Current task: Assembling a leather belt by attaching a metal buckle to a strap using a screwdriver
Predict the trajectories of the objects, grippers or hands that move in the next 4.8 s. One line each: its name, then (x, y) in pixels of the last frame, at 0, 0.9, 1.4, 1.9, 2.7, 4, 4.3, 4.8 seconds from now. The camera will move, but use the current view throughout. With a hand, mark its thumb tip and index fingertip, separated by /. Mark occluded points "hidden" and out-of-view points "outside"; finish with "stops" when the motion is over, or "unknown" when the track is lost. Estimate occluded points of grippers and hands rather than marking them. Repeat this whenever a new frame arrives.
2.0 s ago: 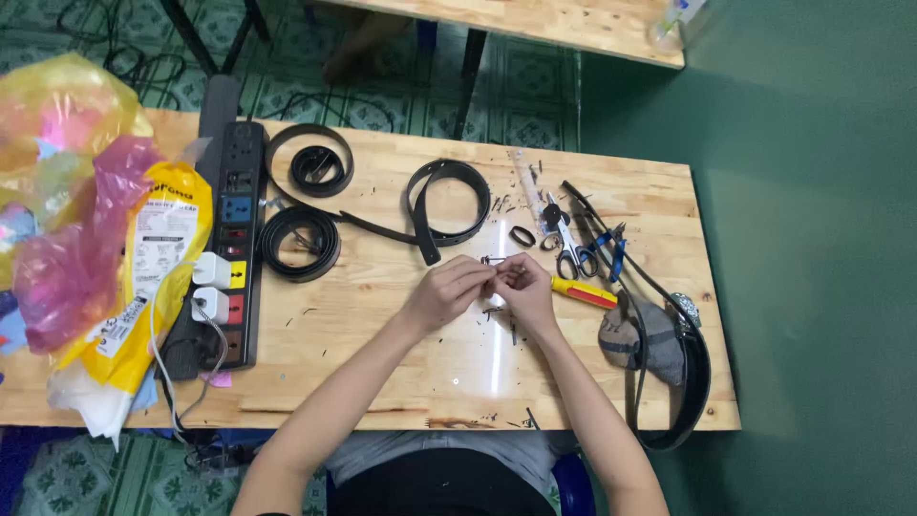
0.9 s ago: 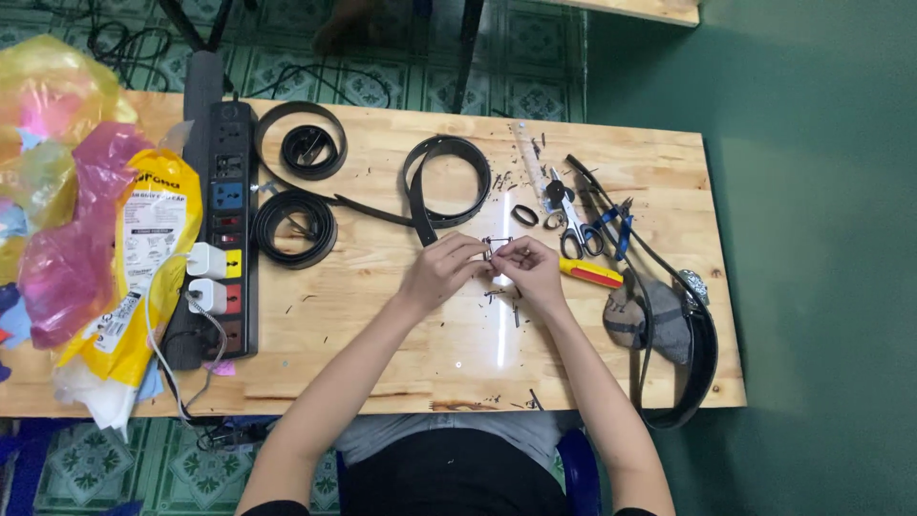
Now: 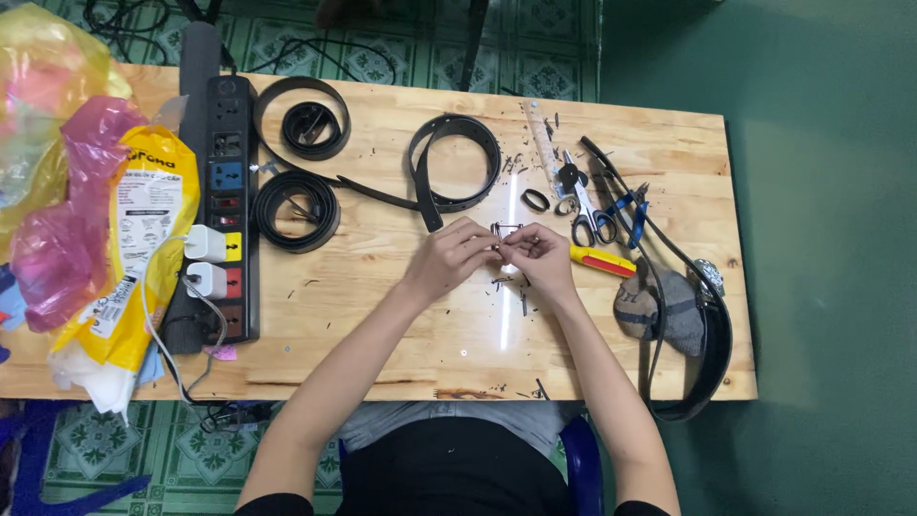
metal belt buckle: (507, 235) (507, 235) (509, 243) (501, 244) (497, 239) (483, 237) stops
small black leather tab: (569, 176) (569, 176) (569, 176) (569, 176) (569, 176) hidden (610, 167) (555, 206)
left hand: (499, 250)/(497, 243) (429, 205)/(410, 188) (422, 211)/(407, 192) (426, 210)/(406, 193) (495, 250)/(497, 235) (485, 251)/(491, 224) (489, 252)/(489, 223) (497, 255)/(482, 217)
right hand: (499, 249)/(509, 240) (565, 229)/(564, 221) (512, 264)/(511, 226) (497, 271)/(503, 216) (505, 252)/(503, 233) (555, 209)/(564, 187) (604, 203)/(619, 172) (554, 228)/(582, 193)

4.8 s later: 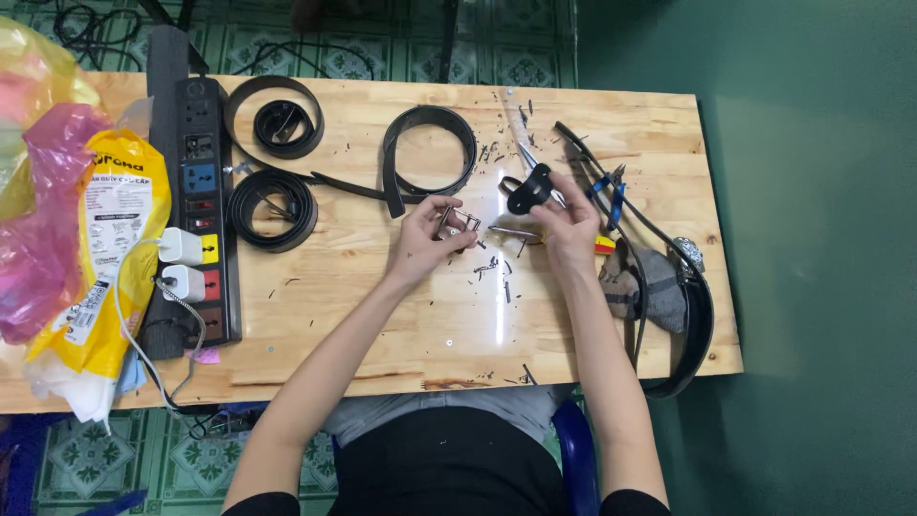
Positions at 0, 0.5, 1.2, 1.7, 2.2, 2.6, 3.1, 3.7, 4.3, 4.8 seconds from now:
metal belt buckle: (457, 226) (466, 236) (469, 251) (466, 245) (470, 246) (471, 271) (467, 273) (460, 272) (466, 250) (474, 243)
small black leather tab: (530, 191) (512, 201) (503, 202) (501, 207) (502, 212) (509, 220) (513, 217) (489, 230) (479, 237) (482, 229)
left hand: (476, 242)/(459, 205) (466, 227)/(460, 215) (475, 230)/(476, 222) (474, 235)/(470, 222) (475, 240)/(477, 226) (480, 261)/(488, 246) (476, 258)/(480, 250) (475, 254)/(479, 247) (478, 240)/(473, 223) (470, 236)/(480, 222)
right hand: (530, 213)/(556, 176) (517, 215)/(528, 188) (497, 228)/(516, 184) (493, 232)/(509, 194) (509, 224)/(509, 202) (525, 214)/(514, 205) (513, 212)/(498, 208) (493, 227)/(484, 212) (480, 235)/(479, 214) (481, 230)/(482, 206)

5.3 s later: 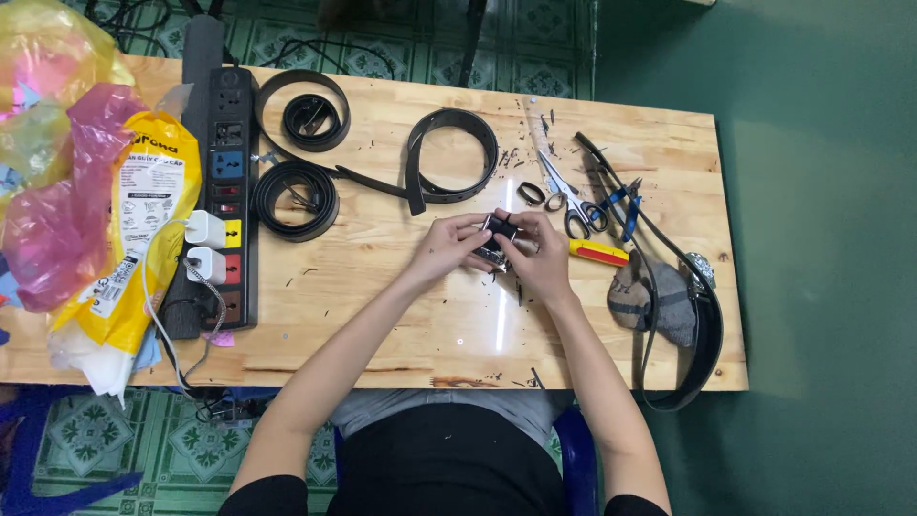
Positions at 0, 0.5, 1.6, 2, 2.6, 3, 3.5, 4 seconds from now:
metal belt buckle: (491, 247) (492, 245) (496, 229) (499, 234) (500, 236) (506, 235) stops
small black leather tab: (500, 229) (502, 224) (509, 206) (512, 205) (517, 214) (525, 212) stops
left hand: (488, 235)/(494, 218) (493, 233)/(493, 210) (490, 234)/(491, 196) (492, 236)/(493, 199) (493, 247)/(493, 219) (500, 248)/(499, 222) (498, 250)/(501, 228) (498, 249)/(500, 230)
right hand: (494, 235)/(508, 220) (498, 233)/(493, 228) (511, 222)/(514, 209) (515, 218)/(520, 212) (508, 222)/(518, 216) (517, 220)/(528, 216) (518, 223)/(541, 201) (510, 228)/(520, 211)

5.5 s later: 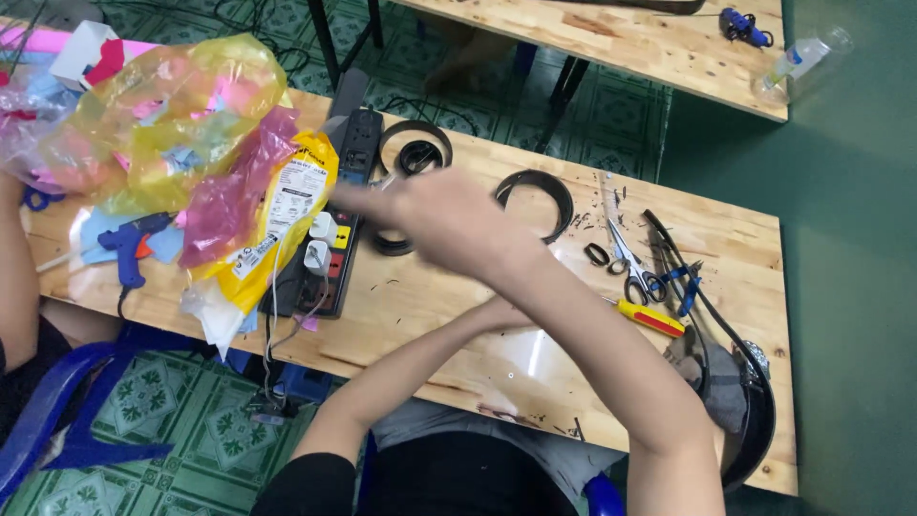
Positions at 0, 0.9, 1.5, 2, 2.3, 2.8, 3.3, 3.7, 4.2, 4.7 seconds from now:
small black leather tab: hidden (564, 262) (566, 268) (575, 280) (572, 279) (559, 272) stops
left hand: (562, 289)/(562, 273) (500, 232)/(486, 204) (536, 250)/(524, 216) (544, 260)/(536, 243) (550, 264)/(542, 246) (546, 256)/(541, 240) (545, 254)/(540, 238) (554, 263)/(546, 244) (552, 265)/(545, 248) (554, 267)/(541, 250)
right hand: (418, 213)/(334, 192) (561, 272)/(564, 256) (560, 279)/(564, 258) (556, 278)/(565, 257) (552, 279)/(560, 259) (561, 276)/(565, 258) (572, 281)/(571, 274) stops

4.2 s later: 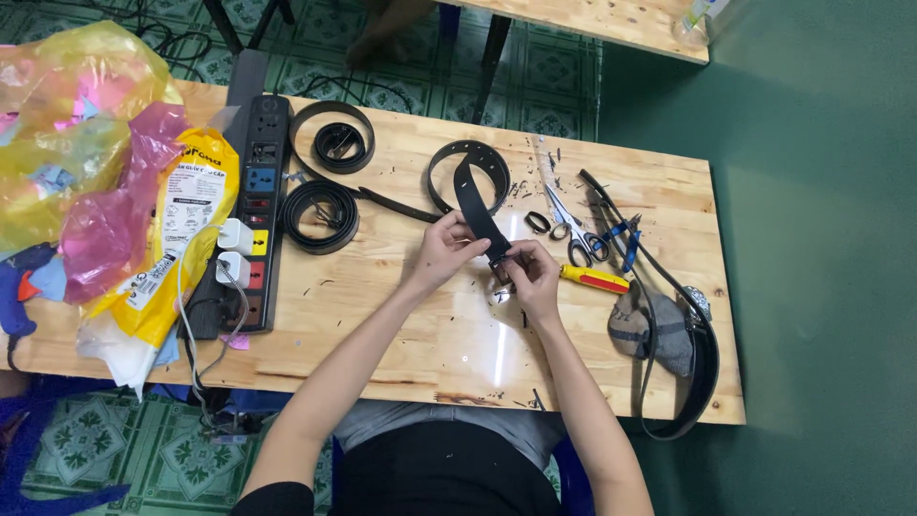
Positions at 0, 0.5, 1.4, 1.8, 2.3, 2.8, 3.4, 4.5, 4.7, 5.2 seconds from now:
right hand: (505, 260)/(508, 254) (507, 255)/(509, 249) (501, 251)/(511, 235) (507, 251)/(511, 235) (514, 247)/(518, 232) (517, 248)/(519, 232) (494, 250)/(504, 231) (494, 254)/(504, 235) (492, 255)/(492, 235) (448, 284)/(437, 237)

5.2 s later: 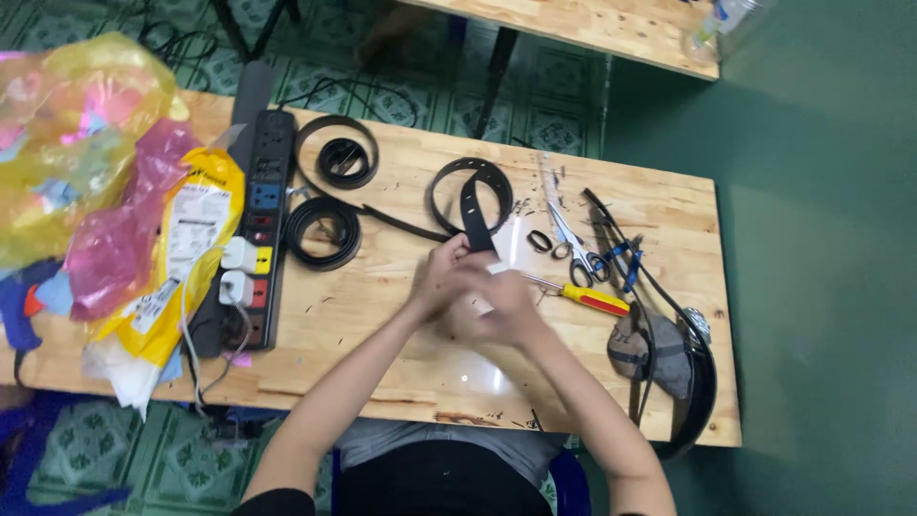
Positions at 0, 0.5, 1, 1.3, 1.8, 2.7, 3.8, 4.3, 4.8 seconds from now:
metal belt buckle: (505, 297) (507, 299) (504, 298) (506, 296) (503, 282) (512, 277) (517, 277) (520, 275) (521, 270)
small black leather tab: (496, 276) (498, 278) (501, 275) (499, 274) (496, 266) (502, 262) stops
left hand: (486, 273)/(472, 252) (495, 274)/(483, 260) (497, 271)/(483, 256) (499, 272)/(483, 254) (495, 267)/(482, 252) (495, 256)/(483, 255) (501, 258)/(496, 249) (494, 257)/(493, 253) (489, 254)/(489, 248)
right hand: (449, 311)/(439, 265) (318, 433)/(263, 474) (509, 288)/(496, 296) (531, 279)/(517, 289) (486, 272)/(508, 269) (495, 263)/(501, 267) (497, 269)/(505, 270) (500, 271)/(506, 269) (501, 264)/(511, 261)

